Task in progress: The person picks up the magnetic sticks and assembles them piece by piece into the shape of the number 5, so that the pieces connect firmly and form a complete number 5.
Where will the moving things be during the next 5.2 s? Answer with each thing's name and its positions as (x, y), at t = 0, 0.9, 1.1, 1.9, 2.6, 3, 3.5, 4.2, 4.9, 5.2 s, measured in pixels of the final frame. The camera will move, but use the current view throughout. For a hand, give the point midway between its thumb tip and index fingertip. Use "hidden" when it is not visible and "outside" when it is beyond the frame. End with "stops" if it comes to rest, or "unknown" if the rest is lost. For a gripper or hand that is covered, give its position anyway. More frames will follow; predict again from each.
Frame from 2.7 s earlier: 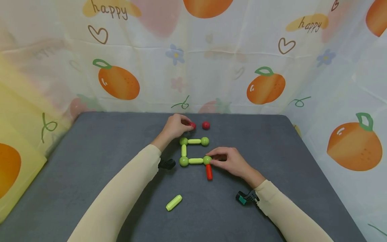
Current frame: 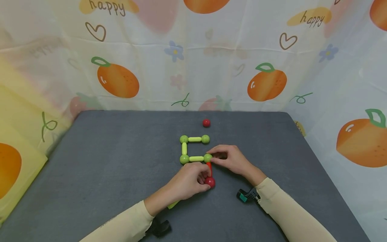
light green magnetic stick: (174, 204) (174, 204) (175, 200) (189, 183) (195, 182) stops
left hand: (206, 183) (175, 197) (173, 201) (187, 184) (193, 182) (194, 182) (197, 152) (202, 120) (203, 124) (201, 125)
right hand: (205, 157) (209, 170) (207, 176) (205, 181) stops

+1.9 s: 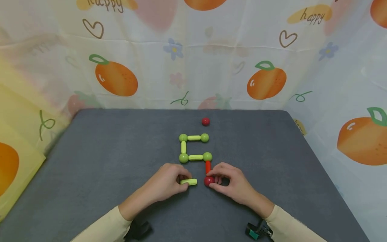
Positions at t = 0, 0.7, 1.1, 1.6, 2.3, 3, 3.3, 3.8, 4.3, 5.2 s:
red magnetic ball: (206, 122) (206, 122) (206, 122) (206, 122) (206, 122) (206, 122) (203, 123) (190, 138) (180, 166) hidden
left hand: (186, 182) (192, 181) (193, 181) (197, 151) (201, 119) (203, 122) (201, 124) (187, 140) (176, 169) unknown

